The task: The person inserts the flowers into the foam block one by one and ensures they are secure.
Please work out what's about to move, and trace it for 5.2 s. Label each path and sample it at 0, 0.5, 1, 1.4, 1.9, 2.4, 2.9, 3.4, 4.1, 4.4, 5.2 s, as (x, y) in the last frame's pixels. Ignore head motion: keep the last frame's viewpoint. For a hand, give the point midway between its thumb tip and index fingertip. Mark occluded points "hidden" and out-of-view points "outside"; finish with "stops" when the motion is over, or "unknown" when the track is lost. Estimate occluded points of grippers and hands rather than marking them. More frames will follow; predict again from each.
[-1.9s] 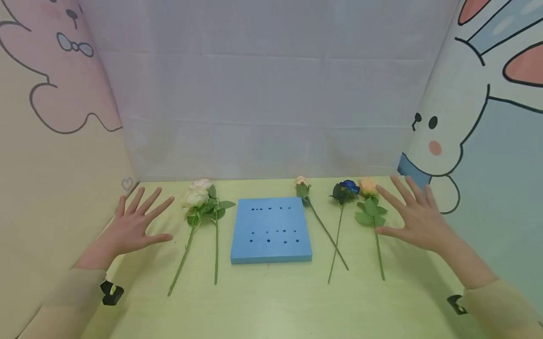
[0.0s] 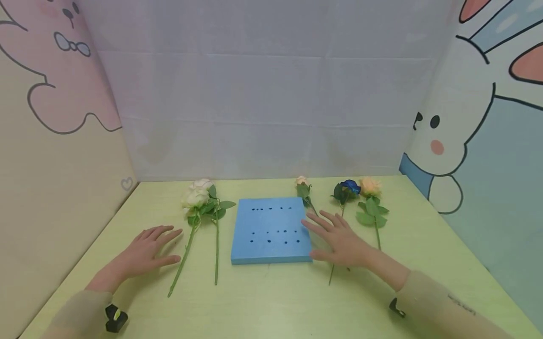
cream-yellow rose with leafy stem: (193, 229) (193, 229) (193, 229) (193, 229) (192, 229) (192, 228) (184, 222) (178, 207) (185, 178) (187, 168) (229, 152)
left hand: (179, 245) (180, 248) (184, 251) (187, 252) (186, 255) (183, 254) (181, 251) (180, 239) (198, 221) (205, 210) (239, 193)

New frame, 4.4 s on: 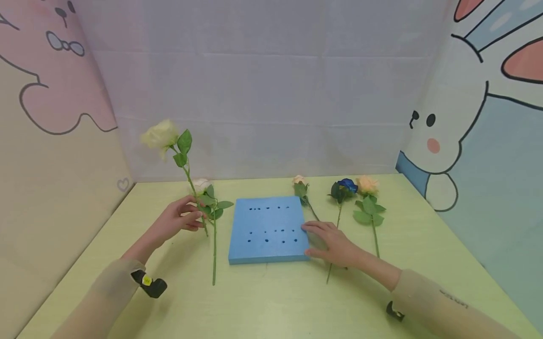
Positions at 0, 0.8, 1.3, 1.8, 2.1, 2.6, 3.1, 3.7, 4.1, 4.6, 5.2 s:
cream-yellow rose with leafy stem: (184, 169) (226, 152) (238, 149) (239, 154) (241, 158) (244, 160) (249, 161) stops
left hand: (202, 210) (237, 192) (248, 185) (252, 188) (252, 190) (253, 193) (255, 195) stops

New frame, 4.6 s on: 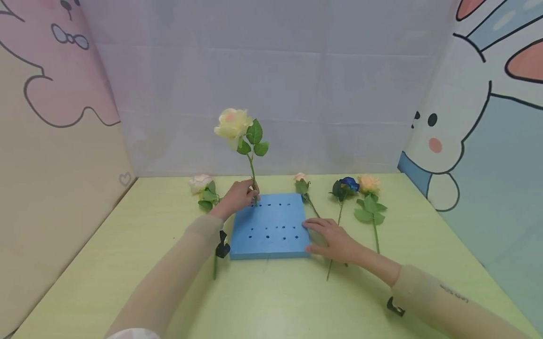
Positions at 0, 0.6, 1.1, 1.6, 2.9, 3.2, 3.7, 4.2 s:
left hand: (257, 194) (257, 194) (258, 195) (258, 195) (258, 194) (252, 193) (227, 199) (219, 211)

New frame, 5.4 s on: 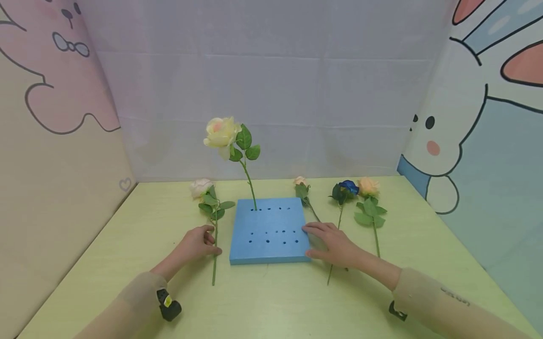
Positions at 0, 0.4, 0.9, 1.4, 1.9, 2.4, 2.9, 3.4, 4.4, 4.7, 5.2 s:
pale pink rose with leafy stem: (216, 223) (219, 221) (217, 216) (220, 211) (233, 209) (231, 212) (227, 210) (215, 198) (155, 172) (124, 155) (129, 129)
left hand: (216, 240) (214, 240) (215, 235) (215, 228) (219, 236) (220, 244) (220, 240) (212, 236) (170, 219) (150, 208) (153, 192)

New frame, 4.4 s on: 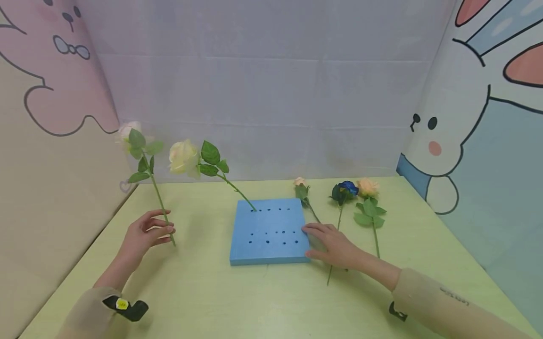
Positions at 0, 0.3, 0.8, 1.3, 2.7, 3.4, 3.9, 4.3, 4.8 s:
pale pink rose with leafy stem: (152, 175) (121, 156) (124, 132) (137, 112) (243, 159) (244, 164) (240, 165) (228, 174) (230, 174)
left hand: (170, 220) (150, 209) (153, 193) (174, 185) (251, 221) (252, 220) (252, 222) (250, 228) (251, 228)

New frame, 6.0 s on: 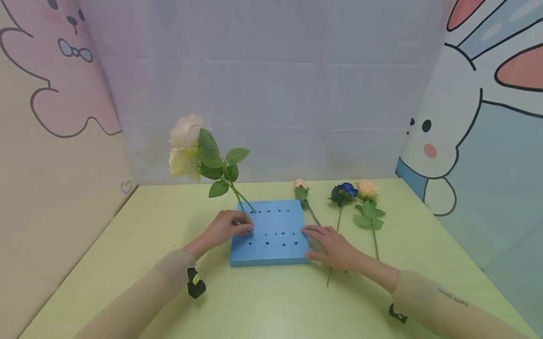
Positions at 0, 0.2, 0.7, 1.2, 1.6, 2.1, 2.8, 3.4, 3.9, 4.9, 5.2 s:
left hand: (251, 229) (251, 229) (243, 224) (234, 229) (234, 237) (233, 243) stops
right hand: (303, 242) (303, 242) (303, 241) (304, 242) (303, 241) (303, 242) (303, 242) (303, 240) (313, 229) (345, 216) (358, 214)

